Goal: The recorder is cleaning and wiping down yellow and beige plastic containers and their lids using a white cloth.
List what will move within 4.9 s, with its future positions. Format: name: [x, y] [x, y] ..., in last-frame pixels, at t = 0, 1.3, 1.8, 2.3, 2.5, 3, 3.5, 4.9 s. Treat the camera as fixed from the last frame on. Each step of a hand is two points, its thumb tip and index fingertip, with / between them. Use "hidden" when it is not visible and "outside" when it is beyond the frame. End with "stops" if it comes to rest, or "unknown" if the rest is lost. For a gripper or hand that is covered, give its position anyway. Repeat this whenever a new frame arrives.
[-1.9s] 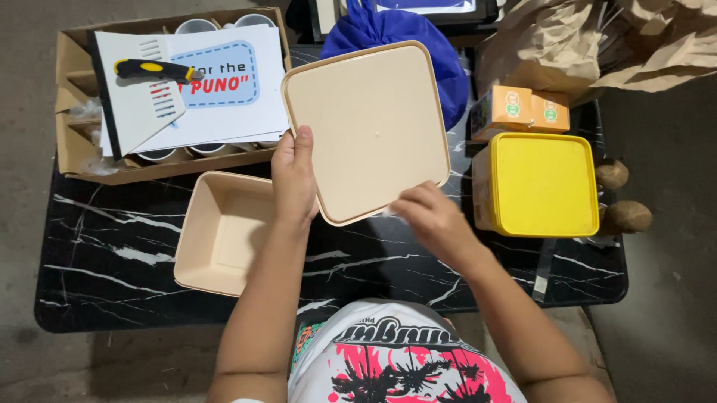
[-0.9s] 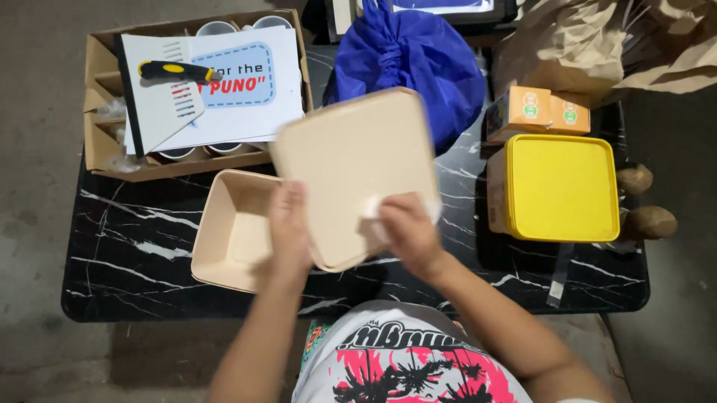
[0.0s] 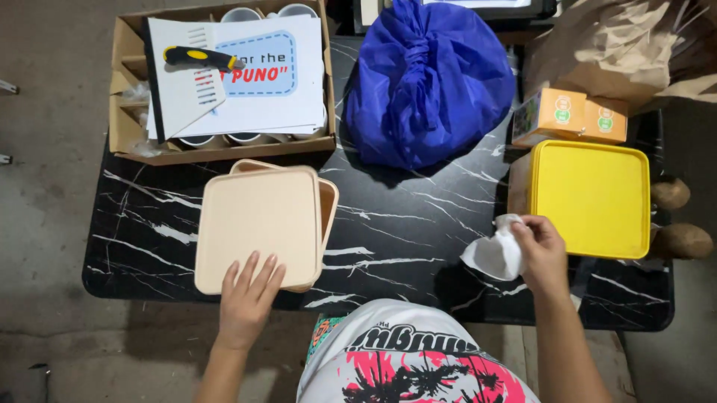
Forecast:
white cloth: [495, 251] [639, 249] [553, 197] [521, 182] [505, 202] [497, 208] [501, 209] [562, 209]
yellow square lid: [590, 199] [605, 202] [542, 214] [535, 210] [535, 202] [528, 199] [529, 203] [531, 205]
yellow butter cookies container: [520, 188] [537, 189] hidden hidden hidden hidden hidden hidden
left hand: [273, 284]/[281, 263] [528, 232]/[509, 209] [456, 205]/[458, 189] stops
right hand: [517, 225]/[517, 222] [668, 253]/[688, 246] [542, 215]/[558, 199] [508, 185]/[505, 164] [485, 213]/[483, 187] [475, 223]/[473, 193] [477, 217]/[473, 195] [564, 223]/[574, 211]

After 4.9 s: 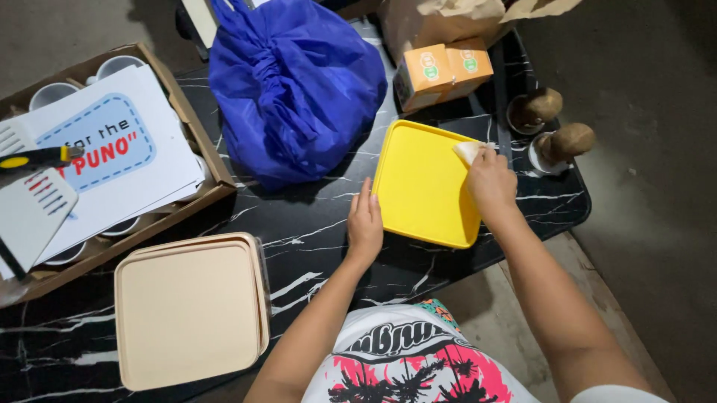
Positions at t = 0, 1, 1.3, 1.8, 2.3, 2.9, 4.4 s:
white cloth: [472, 152] [467, 213] [454, 238] [450, 175] [405, 145] [370, 175] [371, 210]
yellow square lid: [429, 185] [436, 186] [438, 185] [422, 181] [424, 180] [427, 186] [418, 195]
left hand: [373, 197]/[368, 179] [377, 195]/[376, 182] [376, 195]/[372, 182] [365, 157]/[360, 144] [369, 190]/[354, 171] [363, 188]/[358, 172] [349, 205]/[342, 185]
right hand: [478, 166]/[483, 150] [470, 228]/[474, 227] [456, 257]/[462, 258] [466, 166]/[468, 152] [414, 176]/[414, 147] [390, 200]/[369, 185] [387, 227]/[376, 216]

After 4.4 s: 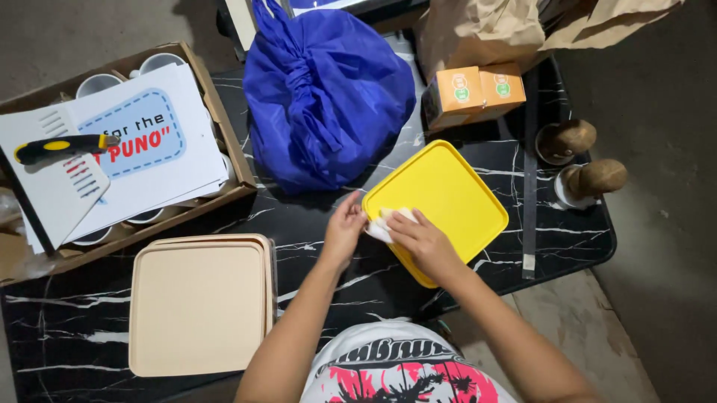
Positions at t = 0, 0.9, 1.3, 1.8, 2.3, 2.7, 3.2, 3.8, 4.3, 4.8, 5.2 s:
white cloth: [388, 224] [455, 198] [416, 195] [375, 190] [366, 180] [458, 214] [415, 225] [410, 231] [356, 177] [474, 173] [404, 251]
yellow square lid: [436, 213] [430, 207] [427, 208] [426, 207] [423, 202] [421, 202] [424, 195] [431, 206] [427, 207] [436, 213] [438, 206]
yellow butter cookies container: hidden hidden hidden hidden hidden hidden hidden hidden hidden [378, 210] [377, 194]
left hand: [365, 215]/[360, 194] [389, 223]/[371, 197] [380, 228]/[361, 195] [380, 228]/[365, 197] [377, 226]/[360, 196] [377, 223]/[356, 197] [378, 223]/[364, 200] [382, 224]/[373, 202] [388, 242]/[376, 217] [390, 236]/[383, 225] [390, 226]/[389, 221]
right hand: [402, 243]/[392, 230] [463, 194]/[460, 172] [422, 215]/[426, 184] [394, 219]/[374, 192] [383, 209]/[369, 187] [475, 244]/[457, 217] [431, 251]/[419, 225] [424, 248]/[418, 242] [376, 184]/[360, 173] [478, 191]/[476, 184] [415, 276]/[410, 262]

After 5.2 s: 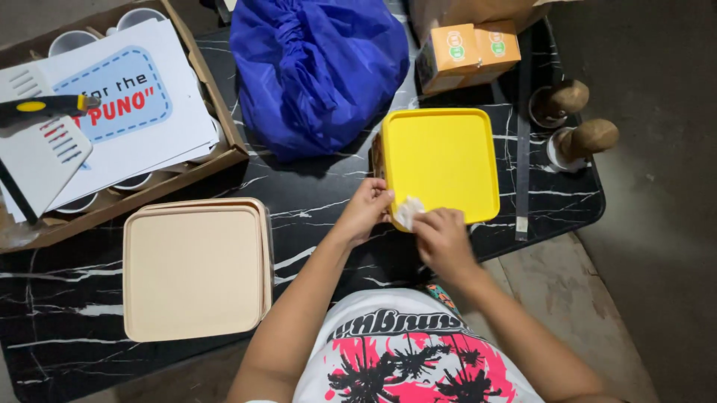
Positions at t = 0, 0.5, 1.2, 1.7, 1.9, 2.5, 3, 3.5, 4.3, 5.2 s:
white cloth: [409, 213] [533, 201] [511, 182] [512, 186] [518, 194] [488, 203] [462, 212] [488, 204] [542, 167] [416, 140]
yellow square lid: [440, 168] [441, 150] [430, 174] [420, 200] [419, 199] [406, 184] [394, 156] [401, 169] [296, 159] [352, 169]
yellow butter cookies container: [379, 159] [445, 210] [427, 232] [436, 142] [439, 142] [440, 236] [427, 228] [433, 211] [443, 184] [443, 184]
left hand: [393, 191]/[391, 186] [380, 160]/[387, 165] [369, 173]/[376, 176] [363, 210]/[352, 196] [359, 207]/[346, 192] [366, 168]/[359, 145] [475, 147]/[469, 143] [485, 178]/[480, 173] [200, 134]/[225, 133] [269, 140]/[298, 139]
right hand: [421, 237]/[416, 223] [534, 212]/[536, 197] [515, 194]/[513, 186] [506, 197]/[510, 177] [511, 205]/[514, 181] [484, 199]/[474, 182] [462, 199]/[455, 183] [485, 187]/[480, 180] [551, 162]/[550, 153] [426, 157]/[418, 137]

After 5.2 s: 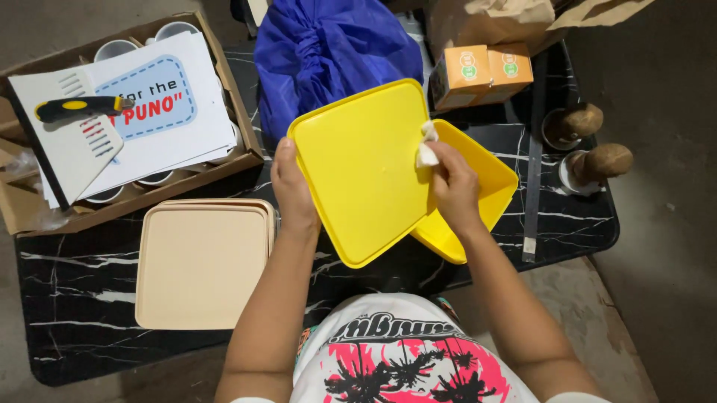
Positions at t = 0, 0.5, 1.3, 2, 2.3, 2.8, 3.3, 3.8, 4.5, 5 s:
white cloth: [427, 147] [359, 202] [346, 171] [388, 134] [446, 140] [482, 160] [507, 178] [425, 168] [423, 157] [421, 155]
yellow square lid: [364, 171] [353, 142] [388, 195] [273, 215] [224, 243] [230, 236] stops
yellow butter cookies container: [476, 193] [476, 193] [476, 193] [476, 193] [476, 193] [476, 193] [476, 193] [461, 188] [452, 193] [451, 190]
left hand: [288, 136]/[314, 137] [277, 138]/[300, 135] [316, 172]/[328, 183] [174, 232]/[193, 224] [128, 269]/[144, 261] [245, 227]/[267, 204] [494, 280]/[511, 262] [427, 164]/[427, 141] [401, 172]/[412, 146] [398, 170]/[409, 143]
right hand: [436, 164]/[429, 144] [373, 220]/[369, 202] [369, 182]/[356, 167] [405, 146]/[390, 128] [453, 138]/[446, 127] [489, 154]/[487, 145] [520, 169]/[518, 160] [434, 164]/[434, 164] [418, 179]/[419, 170] [412, 174]/[418, 160]

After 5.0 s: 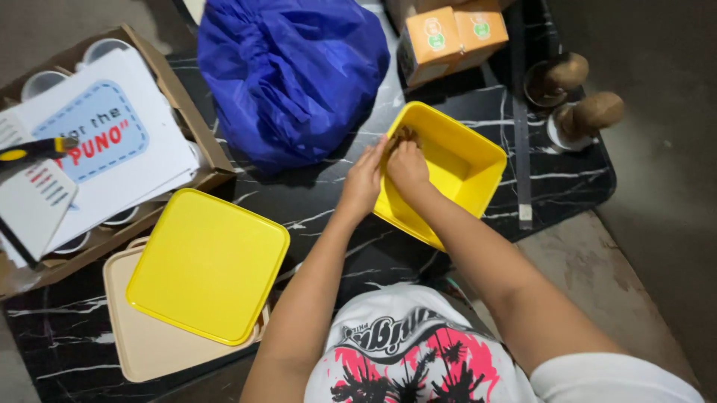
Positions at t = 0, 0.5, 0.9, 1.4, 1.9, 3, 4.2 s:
white cloth: [403, 138] [401, 158] [435, 152] [425, 173] [412, 152] [376, 157] hidden
yellow butter cookies container: [439, 176] [442, 182] [451, 186] [454, 193] [455, 183] [415, 171] [417, 180]
left hand: [378, 166]/[385, 135] [390, 204]/[374, 182] [383, 153]/[390, 134] [412, 167]/[412, 134] [396, 179]/[387, 152] [363, 185]/[349, 156] [366, 187]/[352, 160]
right hand: [396, 160]/[401, 144] [409, 177]/[409, 171] [427, 177]/[430, 168] [404, 188]/[404, 166] [403, 172]/[406, 164] [371, 179]/[374, 164] [408, 223]/[418, 217]

